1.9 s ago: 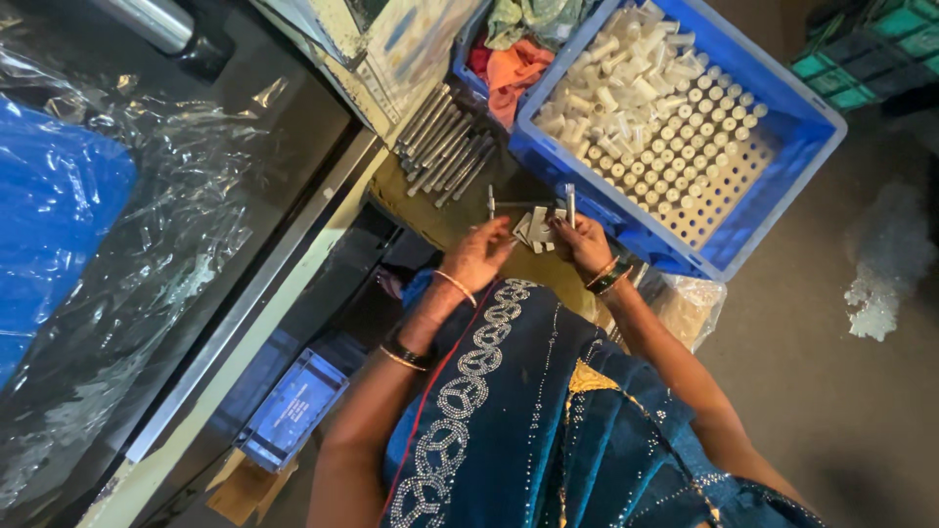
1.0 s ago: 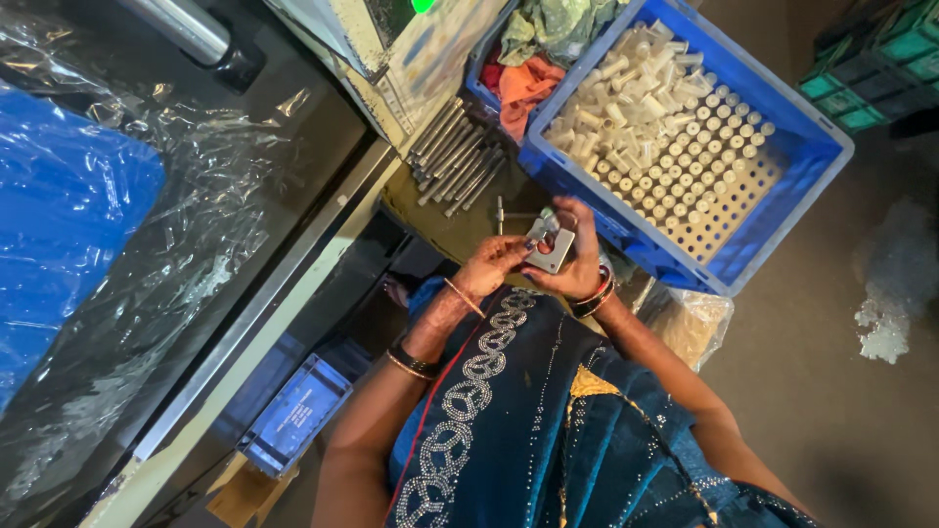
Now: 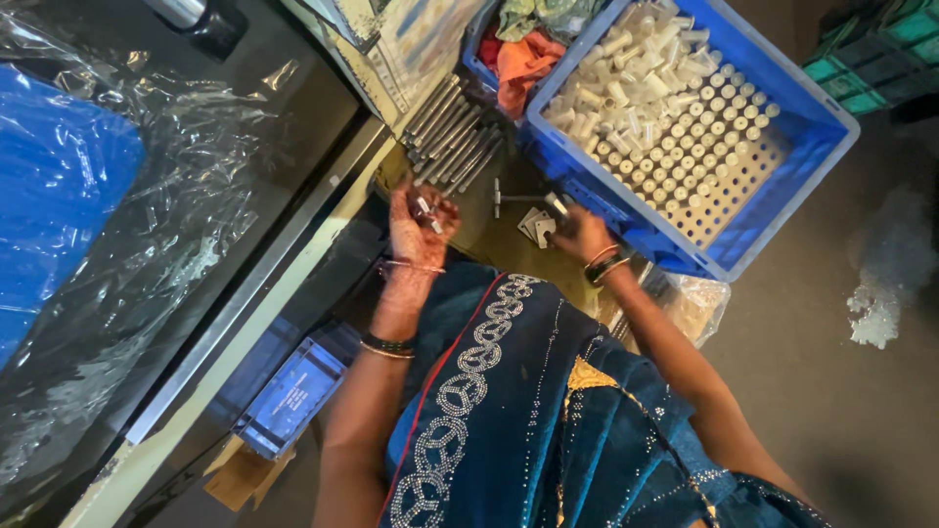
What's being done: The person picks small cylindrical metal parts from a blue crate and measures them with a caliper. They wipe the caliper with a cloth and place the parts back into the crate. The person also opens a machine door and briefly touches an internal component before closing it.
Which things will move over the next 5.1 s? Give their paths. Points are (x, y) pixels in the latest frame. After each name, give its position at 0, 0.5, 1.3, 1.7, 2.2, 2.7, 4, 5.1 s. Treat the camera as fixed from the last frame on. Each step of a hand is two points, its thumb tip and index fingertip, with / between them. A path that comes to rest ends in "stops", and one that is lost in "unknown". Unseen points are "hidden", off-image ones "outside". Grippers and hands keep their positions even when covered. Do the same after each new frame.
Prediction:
cylindrical steel pin: (558, 207) (561, 229) (545, 212) (540, 191) (524, 209) (518, 211) (567, 182) (531, 200)
slotted steel gauge plate: (427, 214) (438, 230) (459, 239) (470, 244) (485, 251) (486, 251) (517, 263) (432, 214)
slotted steel gauge plate: (543, 229) (551, 235) (542, 230) (511, 231) (501, 219) (502, 219) (554, 209) (412, 209)
left hand: (395, 188)/(422, 193) (404, 204)/(433, 200) (463, 210)/(470, 207) (504, 228)/(514, 229) (485, 214)/(499, 219) (486, 215)/(499, 216) (520, 217)/(545, 222) (388, 183)/(415, 181)
right hand: (549, 236)/(564, 226) (556, 257)/(571, 238) (536, 247)/(551, 232) (527, 229)/(536, 209) (540, 223)/(536, 204) (540, 222)/(532, 205) (538, 243)/(558, 194) (530, 229)/(539, 214)

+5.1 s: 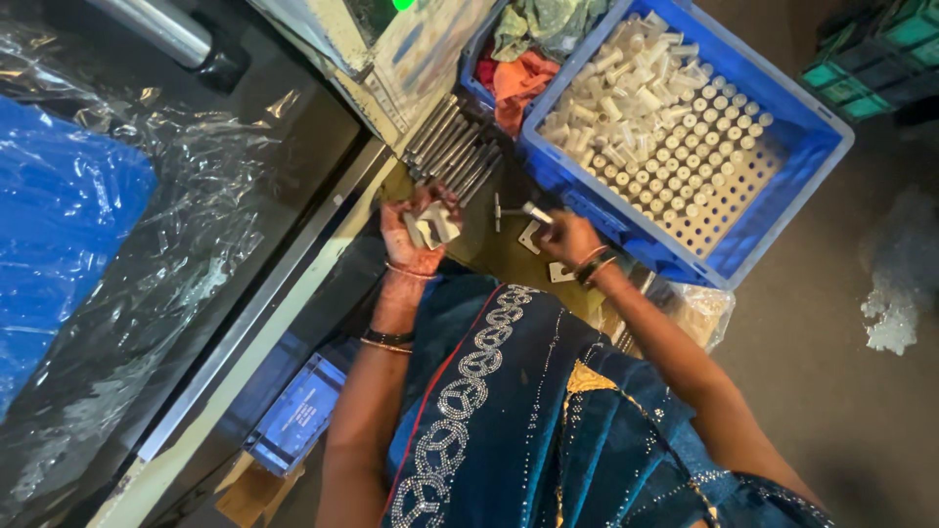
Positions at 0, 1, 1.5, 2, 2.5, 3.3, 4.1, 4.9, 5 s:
cylindrical steel pin: (540, 214) (563, 201) (547, 212) (525, 238) (556, 238) (537, 207) (586, 196) (557, 219) (556, 220)
slotted steel gauge plate: (443, 230) hidden hidden hidden (445, 238) hidden hidden (525, 278) (523, 278)
slotted steel gauge plate: (533, 236) (519, 223) (548, 242) (512, 244) (448, 206) hidden hidden hidden hidden
small slotted steel gauge plate: (560, 273) (560, 273) (562, 275) (564, 276) (565, 277) (529, 237) (523, 215) (563, 231) (561, 231)
left hand: (401, 202)/(427, 199) (503, 226)/(516, 227) (526, 239)/(542, 245) (509, 222)/(521, 219) (422, 192)/(452, 189) (516, 241)/(521, 239) (514, 227)/(522, 220) (532, 240)/(554, 234) (534, 241)/(554, 233)
right hand: (540, 243)/(548, 228) (524, 247)/(549, 197) (526, 255)/(547, 204) (527, 255)/(522, 232) (565, 273)/(570, 247) (521, 250)/(538, 226) (582, 200)/(582, 182) (534, 242)/(564, 228) (533, 240)/(560, 229)

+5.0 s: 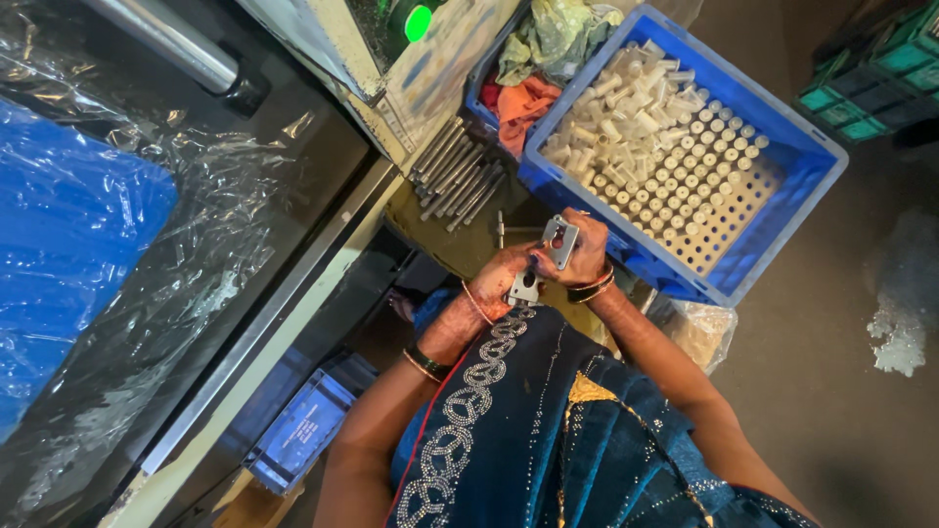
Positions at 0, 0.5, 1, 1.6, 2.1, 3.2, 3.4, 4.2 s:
cylindrical steel pin: (555, 232) (546, 221) (543, 239) (533, 254) (520, 259) (706, 211) (706, 250) (696, 237)
small slotted steel gauge plate: (559, 242) (553, 231) (551, 246) (514, 255) (512, 252) (469, 226) (499, 257) hidden
left hand: (533, 253)/(554, 245) (532, 243)/(548, 237) (565, 268)/(557, 227) (511, 243)/(517, 244) (512, 226)/(499, 235) (466, 198)/(469, 213) (507, 234)/(509, 240) (551, 258)/(564, 255)
right hand: (532, 252)/(558, 240) (532, 242)/(554, 224) (524, 251)/(535, 229) (530, 267)/(533, 254) (510, 274)/(519, 264) (693, 221)/(703, 227) (715, 253)/(714, 247) (702, 235)/(706, 232)

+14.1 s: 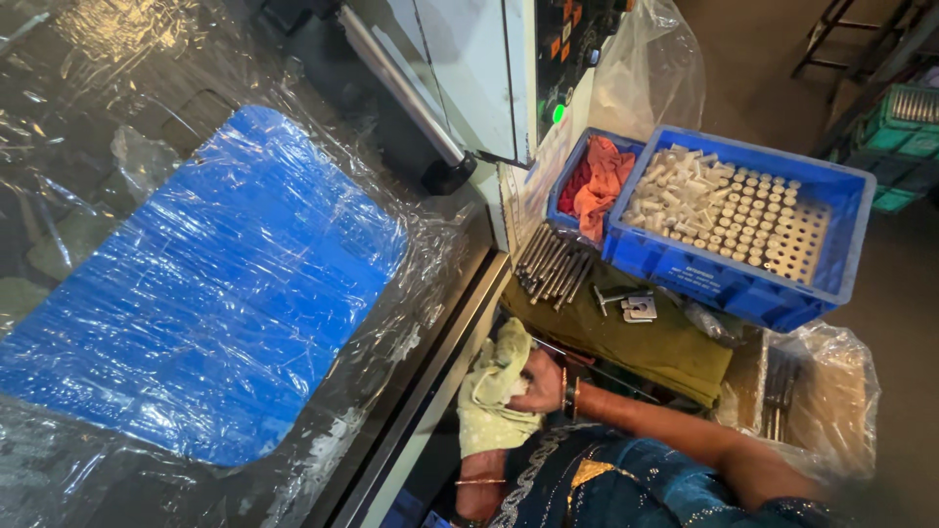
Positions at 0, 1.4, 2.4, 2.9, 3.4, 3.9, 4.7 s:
pale green cloth: (496, 393) (521, 380) (573, 343) (615, 292) (647, 290) (633, 292) (652, 278)
right hand: (498, 397)/(492, 374) (503, 382)/(496, 359) (571, 320)/(547, 330) (615, 281)/(609, 269) (639, 275)/(640, 263) (624, 287)/(601, 253) (677, 249)/(656, 249)

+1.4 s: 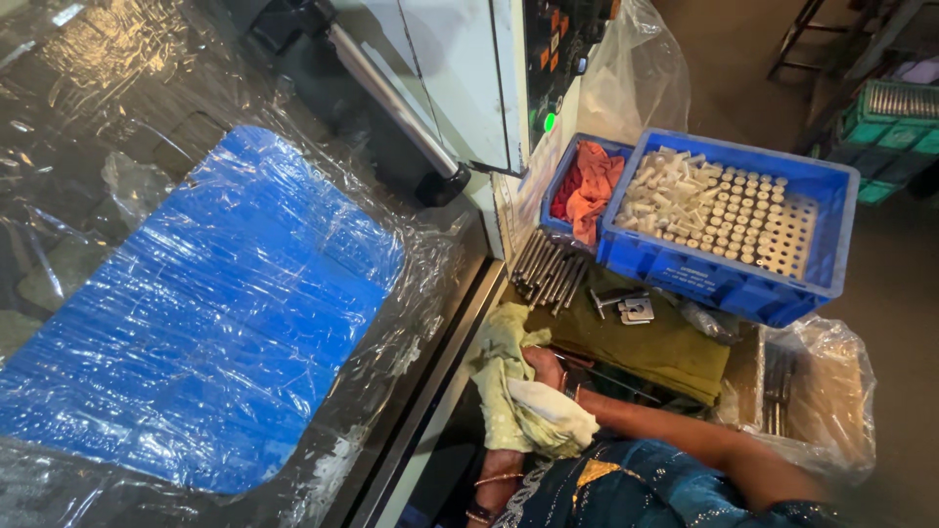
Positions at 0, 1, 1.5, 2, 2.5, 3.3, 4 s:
pale green cloth: (521, 389) (571, 349) (610, 295) (642, 292) (628, 296) (646, 281) (573, 274)
left hand: (516, 363)/(531, 354) (579, 342)/(587, 337) (622, 287)/(629, 282) (632, 281)/(633, 284) (657, 268)/(639, 261) (618, 297)/(626, 287) (629, 271)/(610, 256)
right hand: (504, 392)/(495, 368) (568, 325)/(545, 336) (610, 285)/(603, 273) (633, 278)/(634, 266) (619, 290)/(594, 257) (669, 250)/(649, 251) (666, 306)/(632, 263)

